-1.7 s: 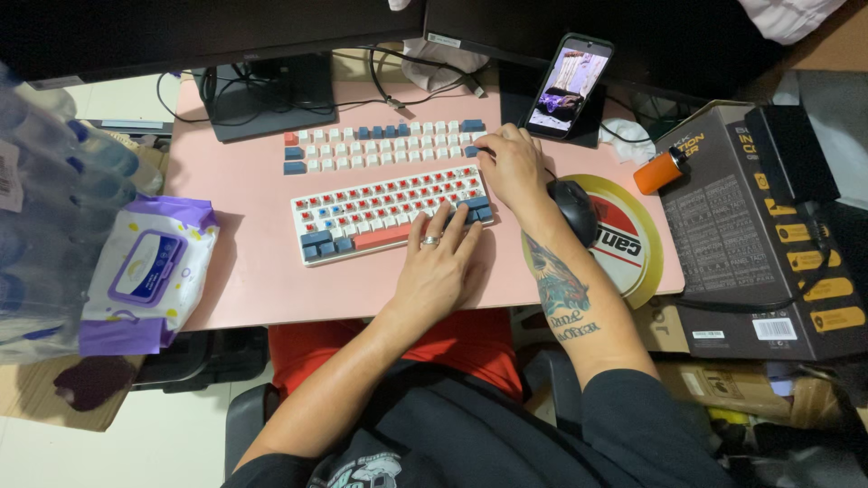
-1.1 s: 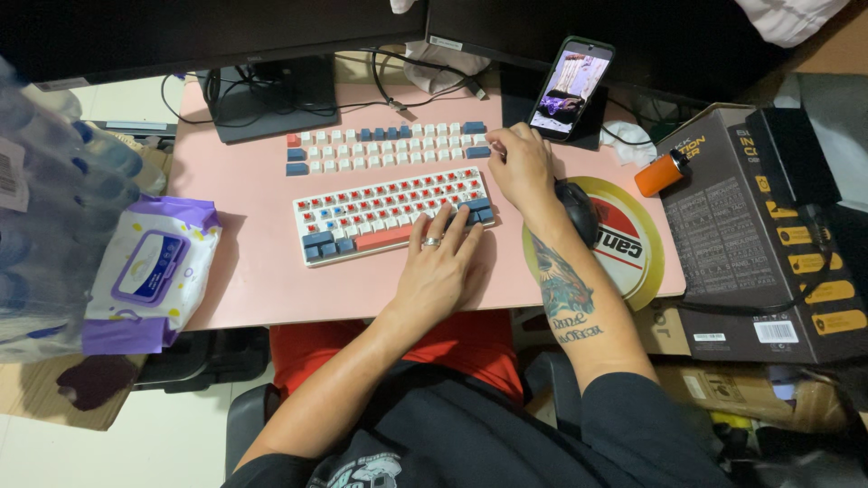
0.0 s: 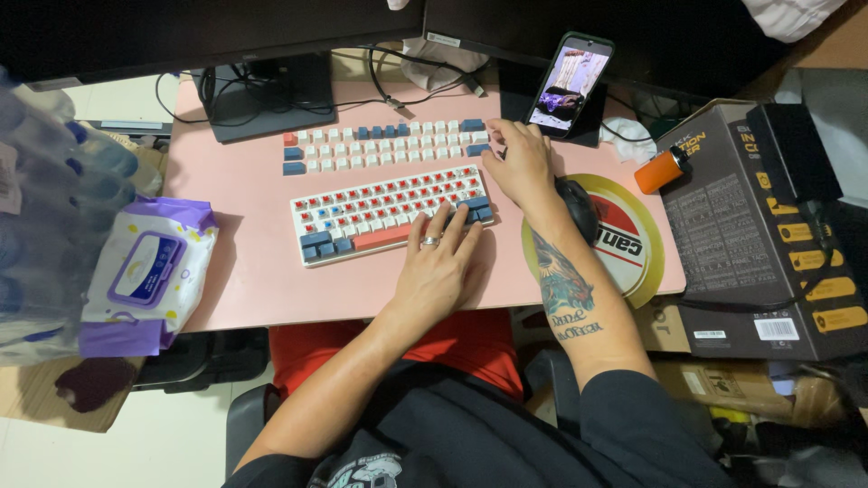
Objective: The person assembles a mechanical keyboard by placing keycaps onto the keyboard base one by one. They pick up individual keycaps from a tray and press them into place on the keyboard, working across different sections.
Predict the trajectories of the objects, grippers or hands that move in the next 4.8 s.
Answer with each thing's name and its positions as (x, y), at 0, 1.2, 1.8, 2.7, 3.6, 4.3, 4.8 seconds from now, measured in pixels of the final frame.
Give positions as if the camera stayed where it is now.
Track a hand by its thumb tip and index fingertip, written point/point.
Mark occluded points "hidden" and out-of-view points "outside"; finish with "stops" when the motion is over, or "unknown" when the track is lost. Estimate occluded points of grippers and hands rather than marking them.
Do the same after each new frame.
white mechanical keyboard base: (393, 214) (393, 214) (393, 214) (393, 205) (424, 212) stops
left hand: (479, 263)/(474, 223) (478, 262)/(473, 222) (478, 263)/(473, 222) (359, 250)/(331, 206) (333, 218)/(305, 191) (296, 171)/(298, 157) (316, 199)/(304, 174)
right hand: (485, 154)/(489, 127) (480, 156)/(481, 145) (478, 154)/(479, 147) (399, 231)/(397, 197) (384, 230)/(393, 196) (359, 215)/(359, 193) (365, 215)/(365, 195)

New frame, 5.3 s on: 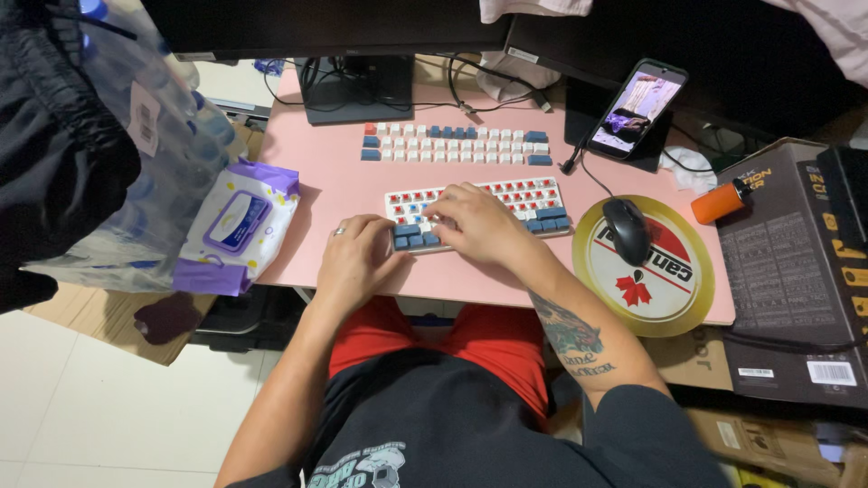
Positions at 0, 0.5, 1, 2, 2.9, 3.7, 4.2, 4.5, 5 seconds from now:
long blue Shift keycap: (407, 230) (401, 231) hidden hidden (401, 231) (401, 227) (400, 229) (401, 230) (415, 199)
left hand: (406, 257)/(392, 223) (405, 256)/(392, 224) (406, 255)/(390, 221) (406, 256)/(390, 220) (404, 251)/(391, 222) (401, 254)/(399, 239) (398, 255)/(404, 240) (399, 256)/(404, 241) (396, 238)/(392, 211)
right hand: (436, 229)/(426, 215) (407, 238)/(417, 224) (394, 231)/(416, 216) (393, 232)/(413, 216) (407, 230)/(407, 224) (409, 228)/(400, 229) (412, 235)/(398, 229) (411, 237)/(400, 226) (419, 211)/(406, 186)

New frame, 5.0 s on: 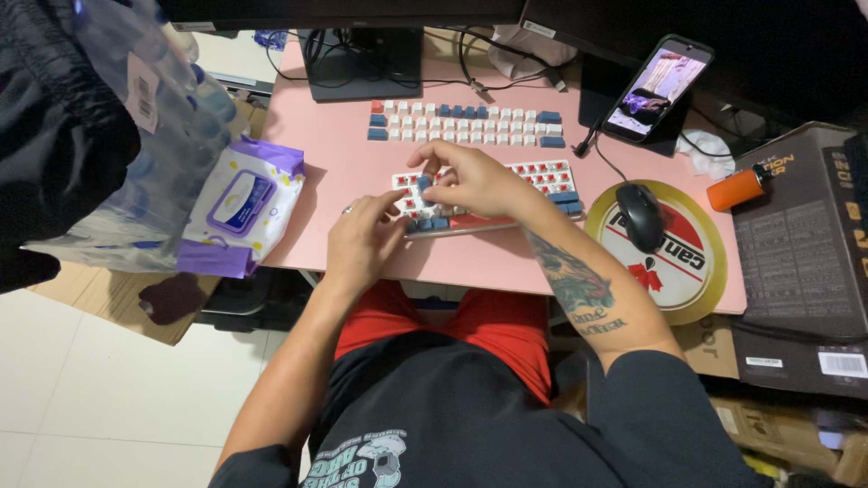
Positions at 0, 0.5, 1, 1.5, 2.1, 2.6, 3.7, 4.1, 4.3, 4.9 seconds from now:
long blue Shift keycap: (426, 184) (381, 147) stops
left hand: (404, 224)/(401, 197) (371, 177)/(368, 171) (374, 183)/(376, 158) (378, 184)/(374, 159) (379, 187)/(372, 158) (379, 188)/(372, 159) (425, 234)/(418, 216) (419, 241)/(434, 219) (423, 246)/(436, 221) (430, 248)/(438, 221)
right hand: (429, 197)/(415, 170) (385, 153)/(383, 148) (405, 160)/(397, 156) (402, 165)/(393, 159) (401, 164)/(393, 159) (402, 164)/(393, 159) (444, 206)/(440, 196) (444, 224)/(434, 205) stops

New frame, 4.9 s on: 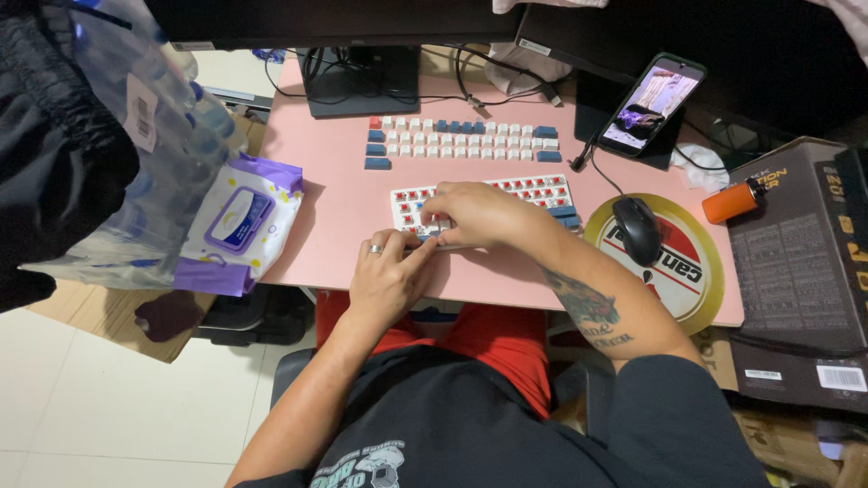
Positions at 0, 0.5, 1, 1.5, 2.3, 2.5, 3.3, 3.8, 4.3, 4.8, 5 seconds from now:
left hand: (426, 263)/(433, 236) (426, 263)/(431, 237) (427, 262)/(431, 234) (426, 255)/(414, 227) stops
right hand: (439, 245)/(428, 221) (435, 235)/(428, 223) (439, 237)/(433, 221) (439, 236)/(437, 220) (433, 217)/(425, 210) (436, 217)/(427, 216) (437, 233)/(434, 218) (431, 234)/(435, 219) stops

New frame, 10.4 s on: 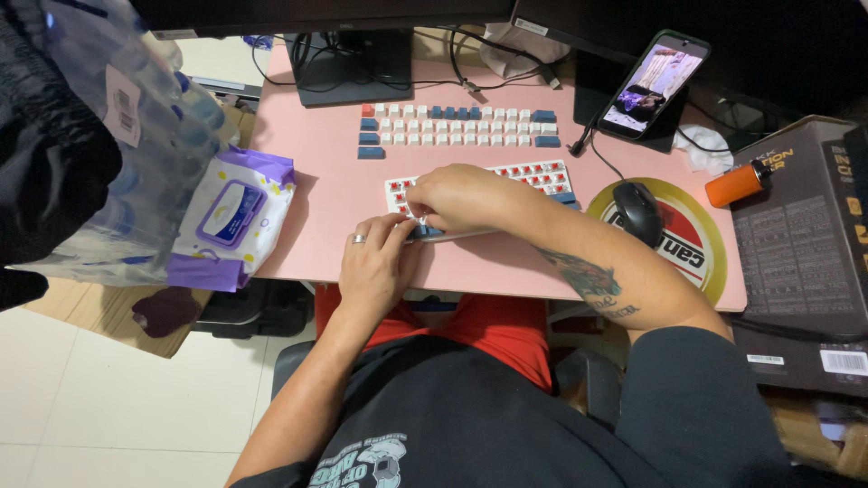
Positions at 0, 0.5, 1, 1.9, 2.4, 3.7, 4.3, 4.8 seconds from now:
small white keycap: (422, 217) (426, 216) (405, 153) (394, 153) stops
right hand: (431, 223)/(426, 215) (429, 221)/(423, 211) (405, 155)/(406, 146) (394, 155)/(398, 150) (395, 155)/(399, 150) (429, 225)/(437, 212) (431, 217)/(442, 212) (425, 217)/(444, 211)

